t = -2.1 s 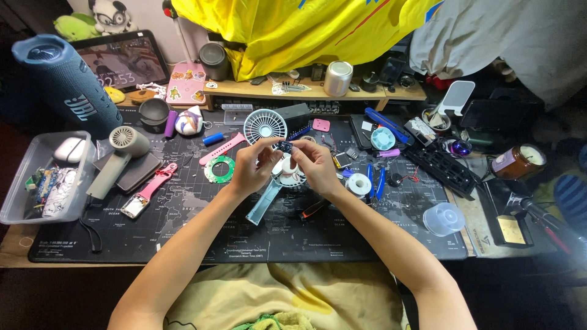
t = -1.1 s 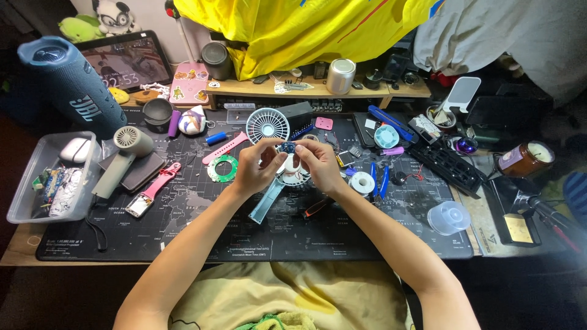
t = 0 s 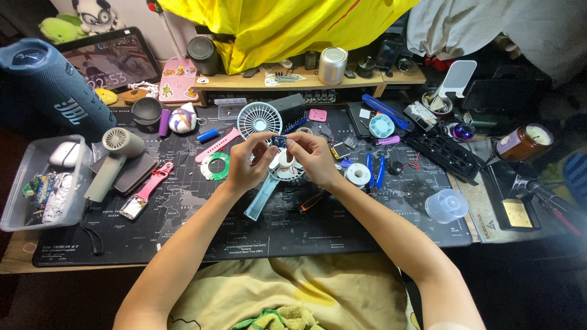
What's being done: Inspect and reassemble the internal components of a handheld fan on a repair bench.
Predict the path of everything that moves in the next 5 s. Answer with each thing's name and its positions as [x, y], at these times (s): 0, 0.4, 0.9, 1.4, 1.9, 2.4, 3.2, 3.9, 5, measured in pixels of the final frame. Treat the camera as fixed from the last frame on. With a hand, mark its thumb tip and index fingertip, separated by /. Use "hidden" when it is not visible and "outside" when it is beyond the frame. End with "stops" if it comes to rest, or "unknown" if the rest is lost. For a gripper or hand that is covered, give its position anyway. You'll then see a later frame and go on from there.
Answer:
right hand: [286, 140]/[277, 138] [288, 140]/[277, 141] [289, 137]/[279, 143] [289, 137]/[279, 147] [288, 136]/[280, 148] [287, 137]/[280, 148] [285, 139]/[277, 145] [279, 155]/[278, 150] [277, 153]/[282, 151]

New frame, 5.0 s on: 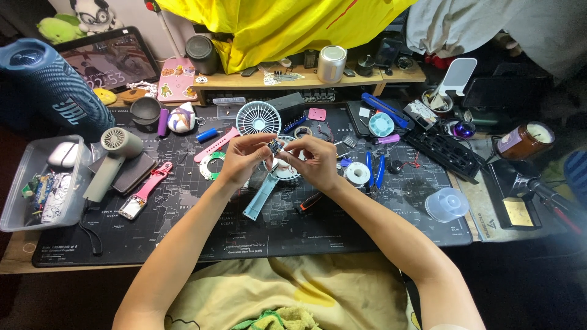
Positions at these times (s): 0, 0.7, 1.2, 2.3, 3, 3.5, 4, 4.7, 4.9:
small blue circuit board: [275, 146] [274, 148] [275, 148] [273, 146] [301, 127] [303, 125] [314, 116] [290, 131] [287, 136]
light blue handheld fan body with white blades: [272, 178] [272, 178] [272, 178] [272, 178] [272, 178] [276, 178] [272, 154] [259, 111] [255, 108]
left hand: [269, 150]/[274, 135] [270, 152]/[274, 136] [271, 154]/[276, 138] [271, 148]/[271, 136] [270, 158]/[263, 163] [267, 194]/[261, 189] [264, 163]/[263, 167] [266, 138]/[258, 122] [272, 142]/[256, 116]
right hand: [278, 152]/[283, 149] [278, 152]/[282, 151] [278, 152]/[282, 151] [276, 152]/[280, 148] [309, 128]/[306, 127] [312, 128]/[304, 120] [315, 122]/[314, 109] [292, 136]/[291, 125] [284, 140]/[287, 132]

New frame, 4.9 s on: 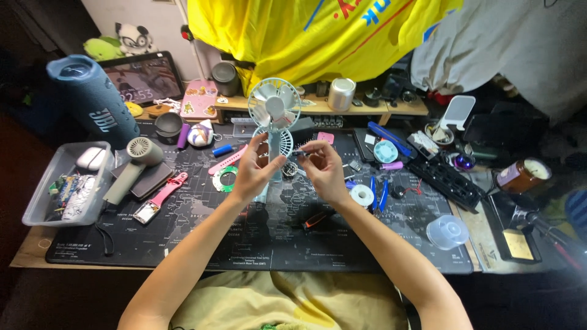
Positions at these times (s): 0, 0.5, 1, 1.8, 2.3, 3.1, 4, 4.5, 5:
light blue handheld fan body with white blades: [274, 126] [282, 135] [282, 138] [281, 138] [293, 142] [297, 145] stops
left hand: [286, 158]/[273, 134] [294, 164]/[282, 142] [292, 166]/[285, 146] [287, 163]/[284, 146] [289, 167]/[290, 148] [294, 171]/[291, 152] [288, 168]/[294, 155] [283, 162]/[292, 153] [278, 156]/[292, 150]
right hand: [297, 157]/[301, 150] [292, 162]/[298, 154] [296, 164]/[300, 163] [299, 158]/[296, 155] [297, 160]/[296, 152] [299, 157]/[298, 153] [296, 159]/[296, 154] stops

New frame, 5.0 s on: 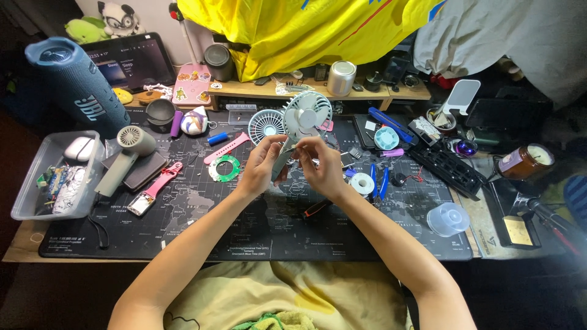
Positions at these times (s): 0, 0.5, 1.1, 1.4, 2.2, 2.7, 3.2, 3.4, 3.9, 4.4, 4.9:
left hand: [274, 144]/[289, 137] [270, 142]/[282, 138] [275, 145]/[280, 135] [276, 145]/[283, 135] [286, 157]/[288, 139] [287, 158]/[287, 139] [292, 160]/[287, 139] [292, 160]/[287, 139] [291, 160]/[287, 141] [293, 159]/[289, 141] [289, 155]/[286, 138]

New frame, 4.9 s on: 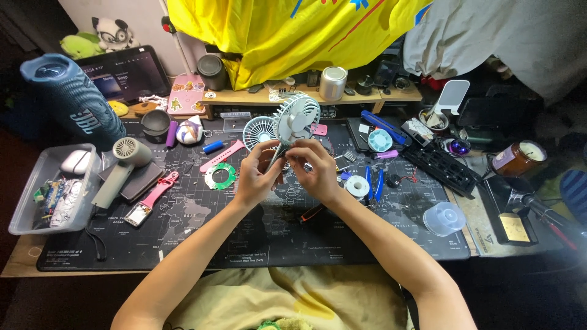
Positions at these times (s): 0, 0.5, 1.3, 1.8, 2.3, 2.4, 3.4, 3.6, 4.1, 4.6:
small blue circuit board: [283, 154] [282, 155] [283, 153] [282, 149] hidden hidden [281, 153] [274, 141] [281, 147] [285, 154]
left hand: [284, 160]/[281, 144] [284, 163]/[280, 142] [286, 168]/[283, 143] [275, 156]/[280, 144] [269, 151]/[273, 143] [270, 153]/[276, 145] [281, 154]/[280, 146] [273, 149]/[278, 136] [281, 154]/[276, 143] [287, 159]/[283, 152]
right hand: [287, 155]/[286, 153] [287, 156]/[285, 151] [288, 153]/[289, 149] [291, 152]/[287, 147] [301, 145]/[316, 117] [298, 146]/[321, 112] [302, 142]/[334, 106] [298, 145]/[331, 105] [294, 150]/[327, 108] [294, 150]/[329, 107]

